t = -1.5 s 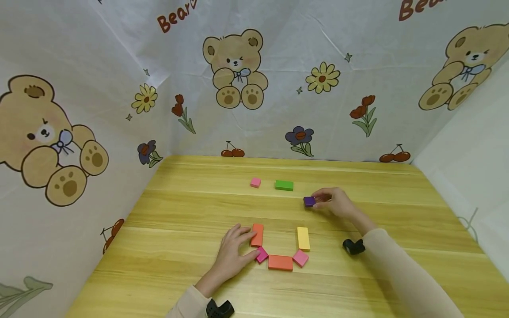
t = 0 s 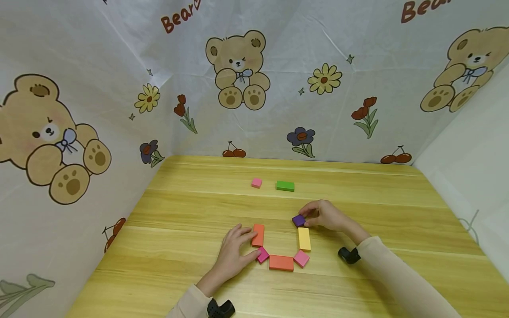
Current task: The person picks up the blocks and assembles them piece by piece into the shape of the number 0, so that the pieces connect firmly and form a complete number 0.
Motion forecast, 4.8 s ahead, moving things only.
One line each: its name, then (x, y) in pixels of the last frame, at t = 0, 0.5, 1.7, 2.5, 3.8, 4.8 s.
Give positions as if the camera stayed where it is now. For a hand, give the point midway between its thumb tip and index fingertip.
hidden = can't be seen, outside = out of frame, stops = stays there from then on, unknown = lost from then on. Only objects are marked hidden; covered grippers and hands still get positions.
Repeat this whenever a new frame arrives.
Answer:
right hand: (306, 221) (305, 220) (310, 207) (304, 232) (302, 239) (303, 240)

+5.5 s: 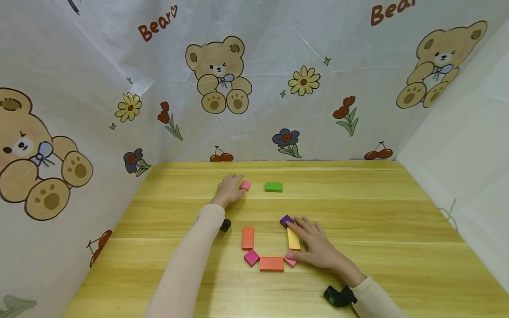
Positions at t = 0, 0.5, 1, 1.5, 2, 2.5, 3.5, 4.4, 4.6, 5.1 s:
light pink square block: (246, 185) (245, 189) (245, 191) (250, 206) (250, 215) (251, 220) stops
left hand: (248, 183) (248, 189) (249, 193) (253, 207) (253, 217) (253, 221) (252, 220) (253, 215) (254, 222) (257, 233)

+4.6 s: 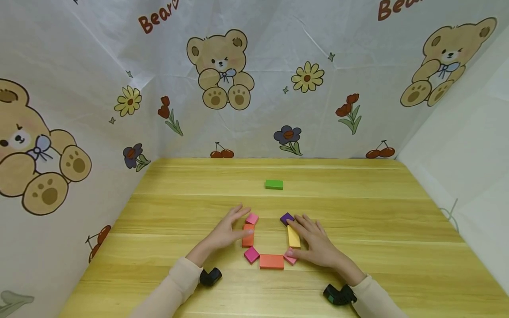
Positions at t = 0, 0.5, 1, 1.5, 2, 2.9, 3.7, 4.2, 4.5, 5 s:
left hand: (255, 220) (258, 230) (258, 233) (257, 235) unknown

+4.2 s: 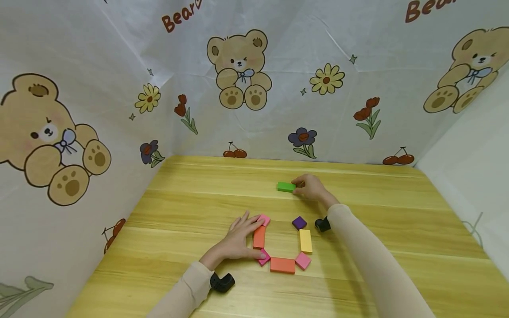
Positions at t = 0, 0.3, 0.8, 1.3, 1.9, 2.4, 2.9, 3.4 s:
green rectangular block: (286, 187) (287, 187) (288, 193) (287, 205) (282, 215) stops
right hand: (296, 188) (297, 189) (299, 194) (297, 206) (292, 215) stops

